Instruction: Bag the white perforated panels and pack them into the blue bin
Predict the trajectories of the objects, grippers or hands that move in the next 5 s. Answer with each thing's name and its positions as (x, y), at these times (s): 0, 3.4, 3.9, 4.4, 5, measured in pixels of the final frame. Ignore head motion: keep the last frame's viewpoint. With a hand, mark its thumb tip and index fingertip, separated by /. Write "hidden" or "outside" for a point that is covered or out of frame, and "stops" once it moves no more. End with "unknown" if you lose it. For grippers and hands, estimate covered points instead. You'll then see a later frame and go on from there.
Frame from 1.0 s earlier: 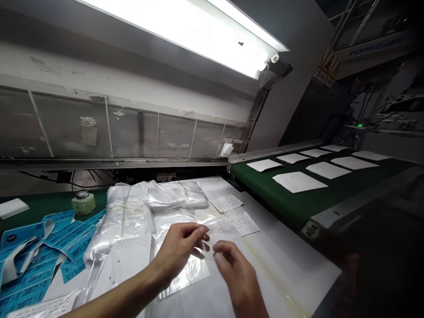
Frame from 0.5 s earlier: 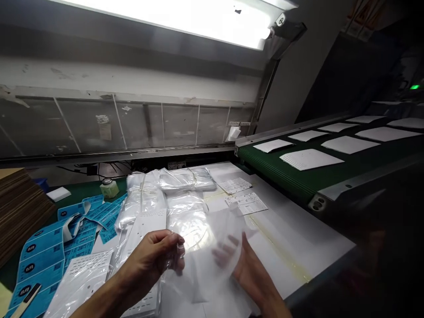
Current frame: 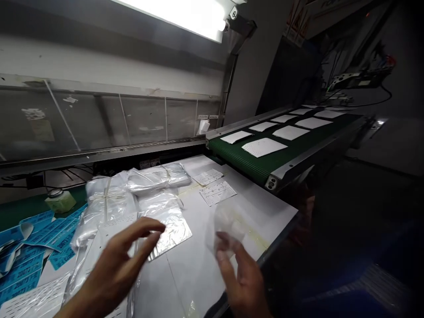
white perforated panel: (264, 147) (211, 191) (204, 215) (197, 239) hidden
white perforated panel: (236, 137) (236, 137) (236, 137) (220, 145) (215, 266)
right hand: (223, 251)/(220, 234) (233, 182)/(243, 174) unknown

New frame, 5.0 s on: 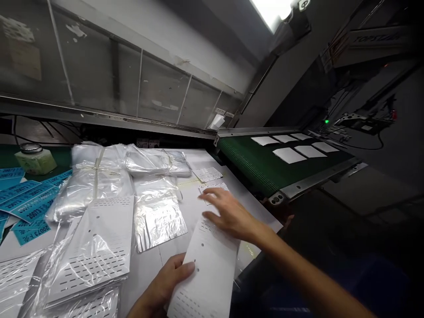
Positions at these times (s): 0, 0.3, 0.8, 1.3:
clear plastic bag: hidden (193, 241) (195, 238) (209, 243)
white perforated panel: (208, 268) (217, 265) (214, 251) (191, 302)
left hand: (195, 262)/(206, 263) (204, 261)/(209, 257) (190, 242)/(184, 231) (180, 247)/(182, 237)
right hand: (206, 219)/(197, 209) (238, 235)/(255, 227) (242, 251)/(241, 237) (217, 315)/(192, 295)

